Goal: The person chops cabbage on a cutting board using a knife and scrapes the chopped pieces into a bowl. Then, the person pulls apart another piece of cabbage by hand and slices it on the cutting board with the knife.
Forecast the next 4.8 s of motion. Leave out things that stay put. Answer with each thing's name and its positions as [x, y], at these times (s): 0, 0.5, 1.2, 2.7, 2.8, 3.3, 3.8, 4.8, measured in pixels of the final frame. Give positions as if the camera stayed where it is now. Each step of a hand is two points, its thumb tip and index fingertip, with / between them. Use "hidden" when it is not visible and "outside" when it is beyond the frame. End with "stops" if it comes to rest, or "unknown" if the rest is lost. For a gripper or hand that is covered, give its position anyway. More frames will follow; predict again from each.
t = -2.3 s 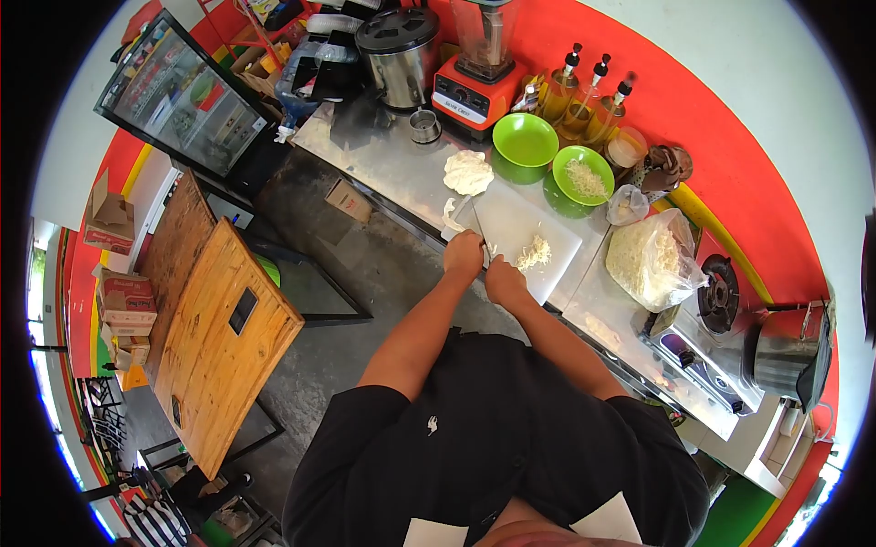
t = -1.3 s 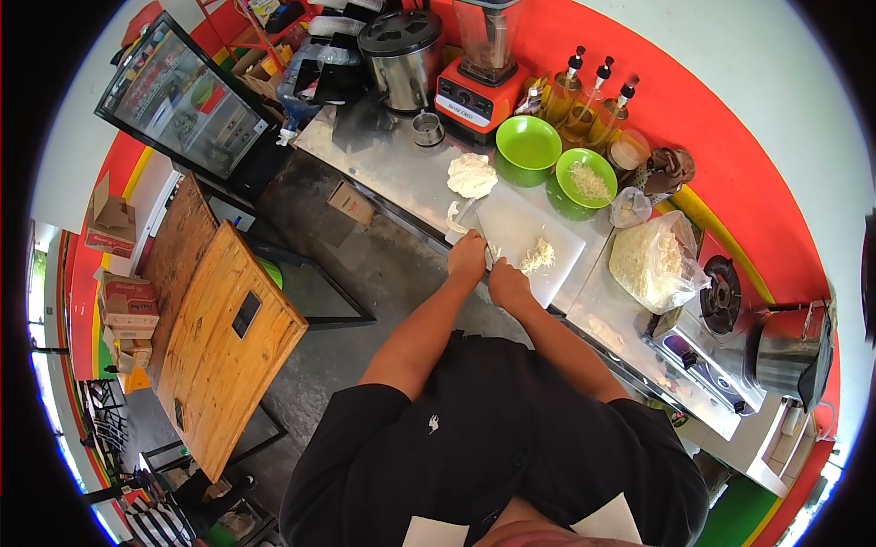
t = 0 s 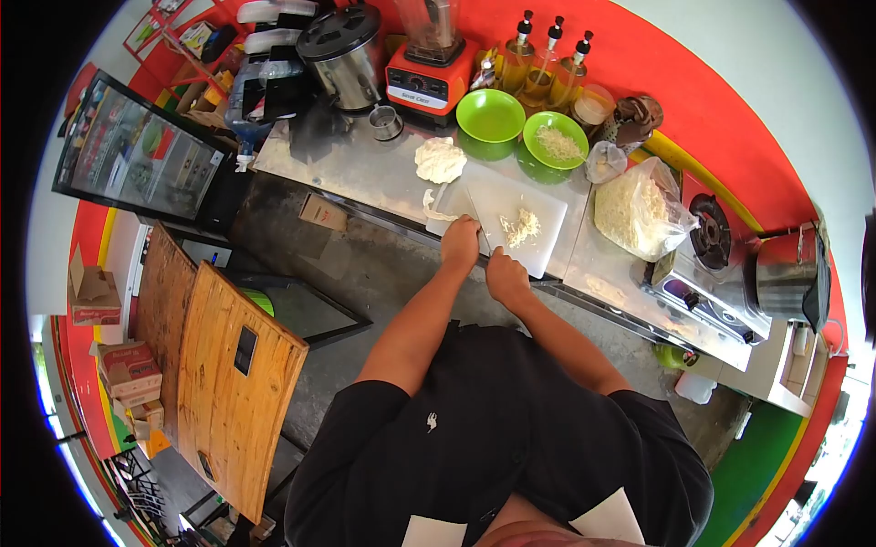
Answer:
left hand: [473, 230]/[477, 231] [474, 230]/[477, 230] [472, 230]/[474, 232] [468, 233]/[470, 232] [468, 230]/[470, 232] [466, 231]/[466, 232] [466, 230]/[467, 231] [446, 228]/[450, 215]

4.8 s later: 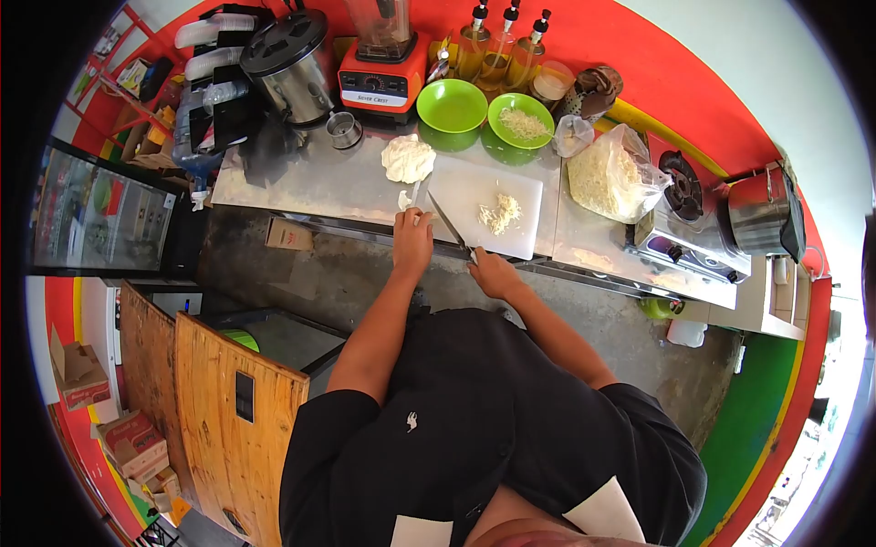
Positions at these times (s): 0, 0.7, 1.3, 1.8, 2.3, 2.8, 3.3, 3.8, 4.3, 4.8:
kitchen knife: [449, 224] [473, 214] [466, 217] [465, 214] [462, 210] [461, 208] [461, 209] stops
cabbage leaf strip: [415, 212] [431, 209] [455, 211] stops
left hand: [428, 227]/[430, 214] [449, 222]/[448, 221] [456, 220]/[457, 216] [456, 221]/[459, 218] [455, 218]/[457, 218] [456, 218]/[456, 217] [454, 219]/[457, 217] stops
right hand: [470, 266]/[481, 259] [475, 258]/[487, 257] [465, 259]/[479, 260] [463, 251]/[476, 257] [456, 250]/[470, 255] [458, 248]/[472, 251] [459, 252]/[471, 252] [458, 248]/[472, 250] [467, 253]/[475, 249] [475, 256]/[480, 247]

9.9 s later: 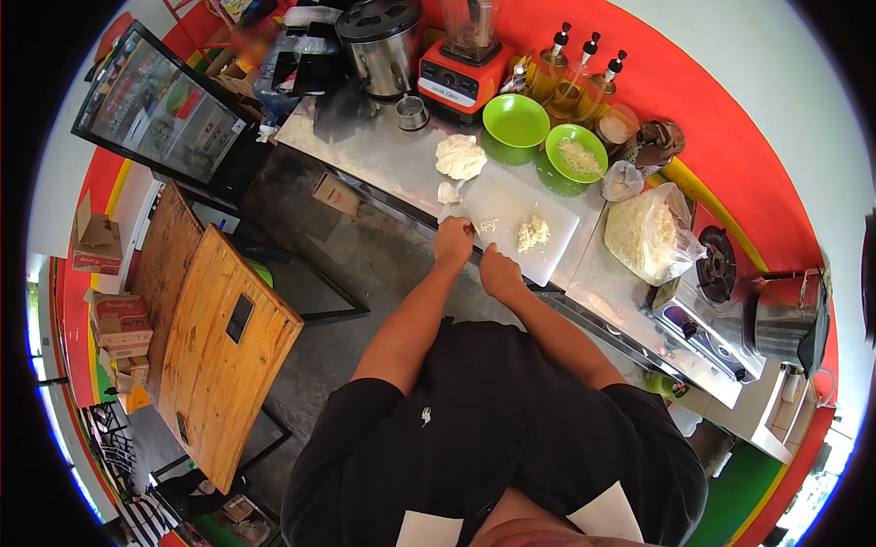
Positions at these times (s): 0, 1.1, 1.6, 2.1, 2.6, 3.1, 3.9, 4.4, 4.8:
kitchen knife: [474, 226] [471, 227] [469, 229] [470, 231] [527, 231] [497, 230] stops
cabbage leaf strip: [471, 228] [469, 230] [469, 232] [468, 232] [489, 233] stops
left hand: [468, 230]/[468, 227] [467, 231]/[469, 230] [466, 231]/[467, 230] [467, 231]/[466, 229] [492, 238]/[493, 236] stops
right hand: [489, 267]/[494, 258] [486, 263]/[493, 259] [485, 271]/[490, 260] [485, 269]/[490, 262] [519, 274]/[530, 275] [500, 271]/[512, 272] [509, 279]/[514, 269] stops

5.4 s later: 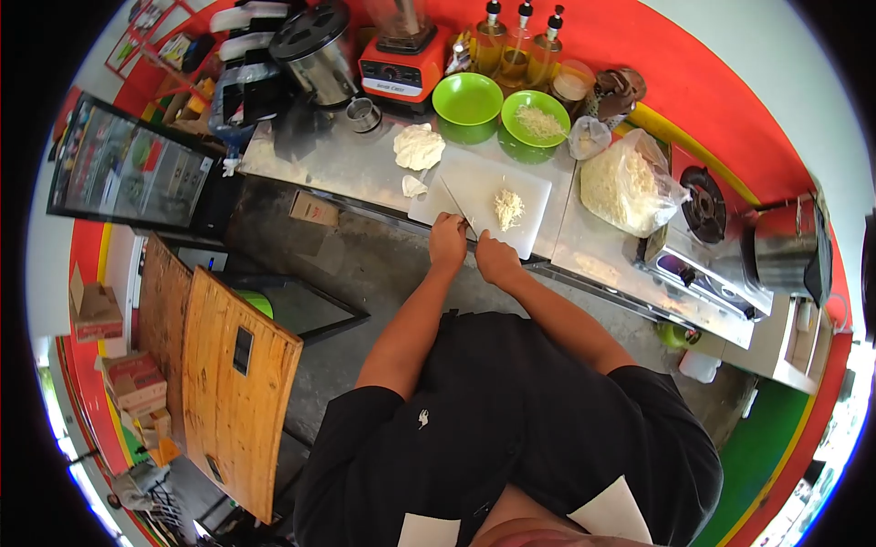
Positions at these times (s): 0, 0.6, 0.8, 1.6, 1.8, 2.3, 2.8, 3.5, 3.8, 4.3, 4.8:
kitchen knife: [460, 209] [488, 208] [469, 206] [465, 203] [464, 205] [465, 198] [463, 203] [462, 196] stops
right hand: [485, 253]/[489, 246] [488, 249]/[501, 250] [466, 248]/[481, 250] [463, 248]/[470, 248] [460, 251]/[467, 251] [462, 247]/[469, 245] [457, 249]/[465, 245] [457, 243]/[464, 242] stops

